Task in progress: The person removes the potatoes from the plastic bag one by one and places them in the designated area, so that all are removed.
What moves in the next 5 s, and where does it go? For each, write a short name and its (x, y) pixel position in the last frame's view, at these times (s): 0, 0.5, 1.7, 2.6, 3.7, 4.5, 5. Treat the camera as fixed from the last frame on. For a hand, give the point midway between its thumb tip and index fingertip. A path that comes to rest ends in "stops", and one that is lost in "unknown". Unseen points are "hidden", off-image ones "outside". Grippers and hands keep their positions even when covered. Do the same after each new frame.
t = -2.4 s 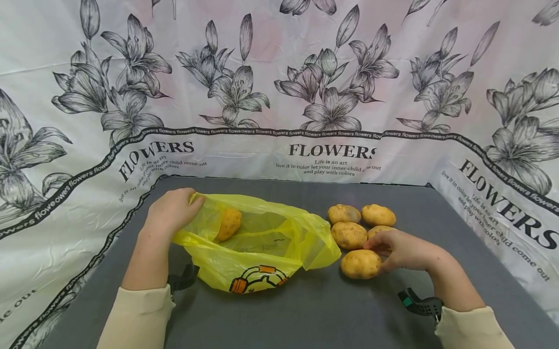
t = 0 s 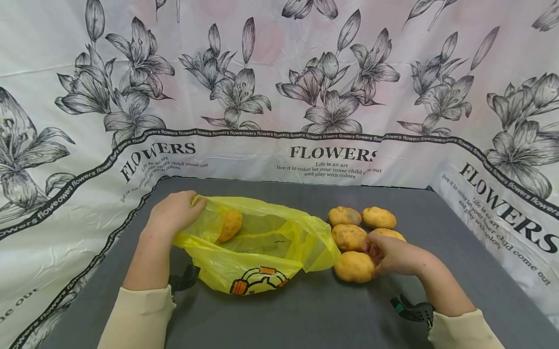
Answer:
right hand: (372, 265) (373, 264) (361, 244) (338, 242) (283, 245) (245, 238) (234, 230)

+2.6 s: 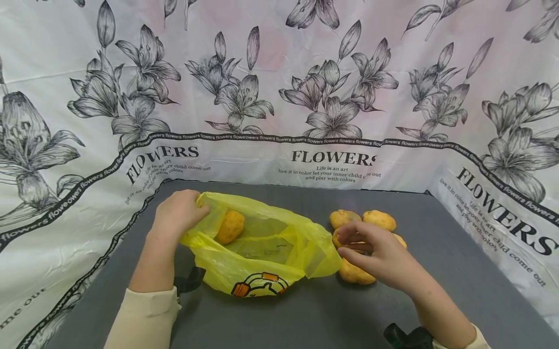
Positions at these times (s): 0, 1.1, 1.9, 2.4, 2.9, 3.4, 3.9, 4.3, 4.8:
right hand: (341, 243) (288, 246) (250, 239) (238, 231) (235, 224) (229, 224) stops

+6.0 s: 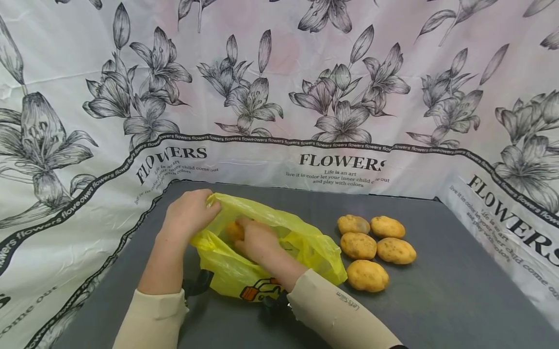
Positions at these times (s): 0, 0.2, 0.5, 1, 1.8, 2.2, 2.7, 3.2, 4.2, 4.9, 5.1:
yellow potato: (236, 232) (239, 235) (244, 240) (249, 243) (263, 250) (277, 253) (293, 256) (309, 258) (346, 267) (366, 262) (371, 257)
right hand: (241, 229) (244, 231) (250, 237) (256, 239) (268, 242) (281, 247) (300, 247) (316, 247) (355, 260) (375, 253) (381, 250)

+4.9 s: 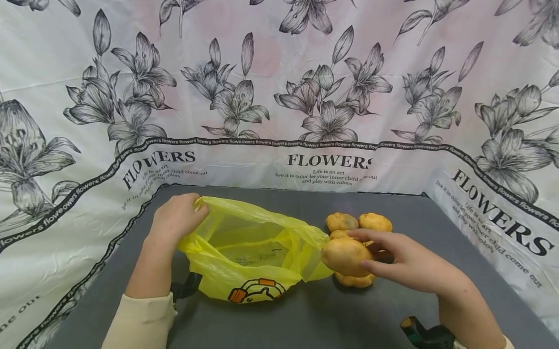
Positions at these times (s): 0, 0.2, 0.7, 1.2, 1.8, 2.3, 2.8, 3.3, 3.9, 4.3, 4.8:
yellow potato: (347, 257) (352, 253) (366, 250) (376, 250) (389, 252) (399, 254) (401, 261) (400, 268) (402, 275) stops
right hand: (357, 249) (362, 245) (375, 241) (387, 241) (397, 240) (405, 245) (408, 252) (406, 259) (409, 264) stops

